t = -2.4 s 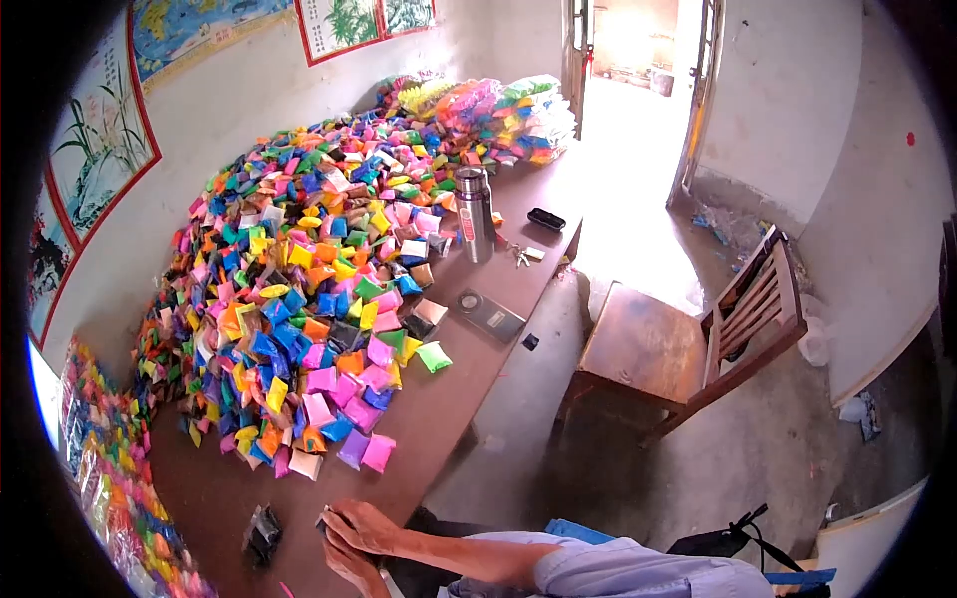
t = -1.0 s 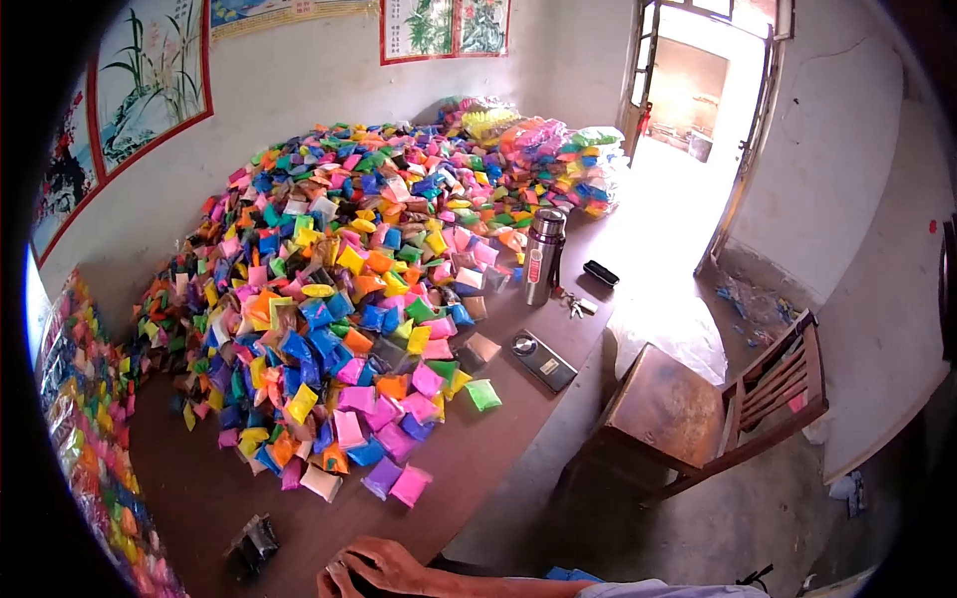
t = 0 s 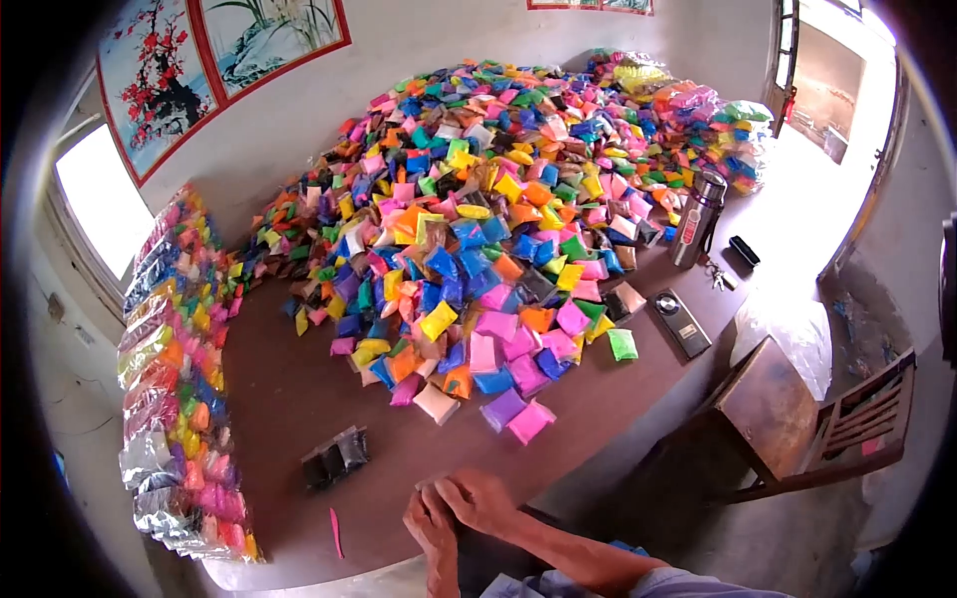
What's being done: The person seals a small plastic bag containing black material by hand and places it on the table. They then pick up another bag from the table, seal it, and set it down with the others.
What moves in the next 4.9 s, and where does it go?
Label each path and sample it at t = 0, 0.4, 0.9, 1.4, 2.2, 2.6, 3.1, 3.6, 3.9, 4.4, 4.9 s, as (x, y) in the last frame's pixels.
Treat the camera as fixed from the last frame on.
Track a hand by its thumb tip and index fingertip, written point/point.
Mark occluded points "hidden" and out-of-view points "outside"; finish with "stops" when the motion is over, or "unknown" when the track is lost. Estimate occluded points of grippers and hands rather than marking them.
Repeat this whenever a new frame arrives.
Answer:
small plastic bag of black material: (428, 490) (442, 480) (445, 477) (446, 476) (436, 484) (439, 487) (435, 492) (495, 548) (504, 545) (507, 549) (496, 559)
left hand: (424, 487)/(431, 490) (438, 485)/(447, 490) (441, 487)/(449, 500) (438, 489)/(444, 500) (427, 483)/(433, 492) (426, 485)/(434, 492) (425, 492)/(431, 492) (502, 552)/(502, 548) (505, 551)/(502, 551) (509, 555)/(507, 564) (494, 564)/(497, 565)
right hand: (443, 484)/(443, 481) (451, 476)/(452, 476) (456, 472)/(456, 473) (455, 474)/(455, 472) (447, 480)/(445, 476) (448, 479)/(445, 474) (449, 487)/(446, 478) (513, 540)/(510, 540) (515, 544)/(511, 541) (515, 545)/(509, 549) (507, 557)/(497, 557)

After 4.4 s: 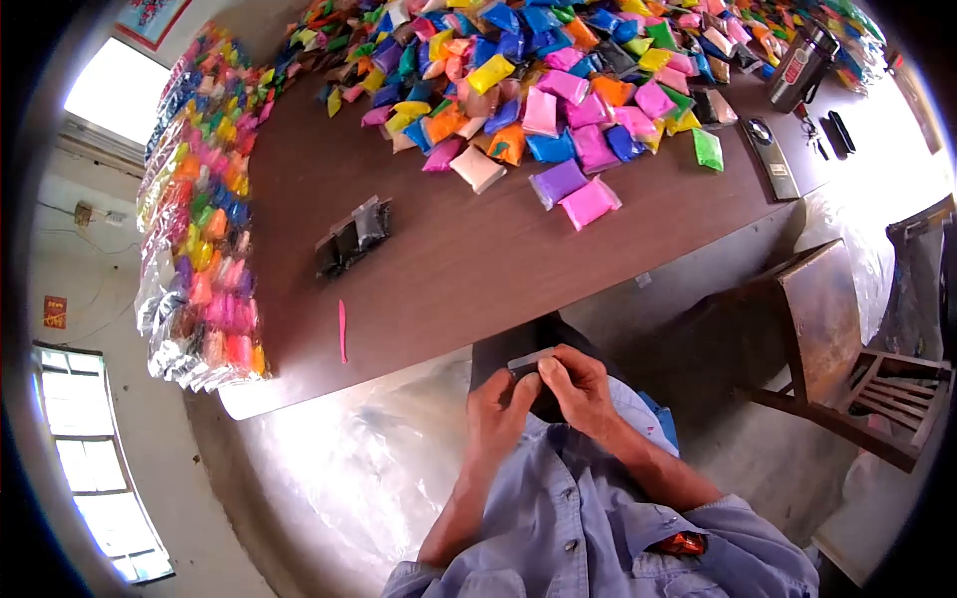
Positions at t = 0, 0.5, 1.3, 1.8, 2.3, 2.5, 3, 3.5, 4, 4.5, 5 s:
small plastic bag of black material: (531, 368) (515, 379) (499, 360) (502, 351) (509, 346) (507, 349) (506, 353) stops
left hand: (532, 377)/(527, 388) (511, 385)/(515, 387) (503, 375)/(503, 384) (499, 368)/(498, 360) (505, 367)/(500, 352) (509, 372)/(502, 352) (497, 368)/(496, 363) stops
right hand: (541, 363)/(534, 368) (529, 378)/(517, 376) (507, 358)/(501, 358) (514, 352)/(507, 353) (518, 351)/(510, 345) (517, 355)/(508, 347) (514, 363)/(506, 357) stops

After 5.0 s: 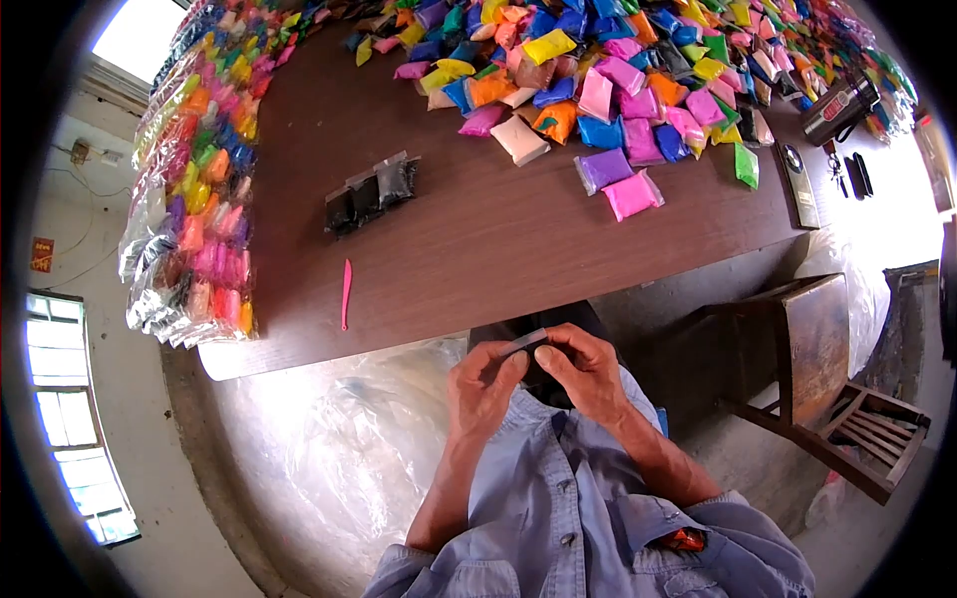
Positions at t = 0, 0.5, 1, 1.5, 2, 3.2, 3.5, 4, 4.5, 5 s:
small plastic bag of black material: (526, 342) (521, 343) (519, 317) (493, 225) (499, 219) (501, 230) stops
left hand: (521, 356)/(518, 347) (524, 356)/(518, 364) (526, 334)/(520, 332) (496, 247)/(483, 256) (497, 245)/(490, 252) (490, 238)/(491, 235) stops
right hand: (540, 353)/(534, 346) (542, 355)/(534, 345) (540, 325)/(532, 321) (514, 220)/(521, 217) (515, 225)/(519, 212) (513, 245)/(519, 225) (512, 243)/(517, 227) (512, 240)/(514, 231) stops

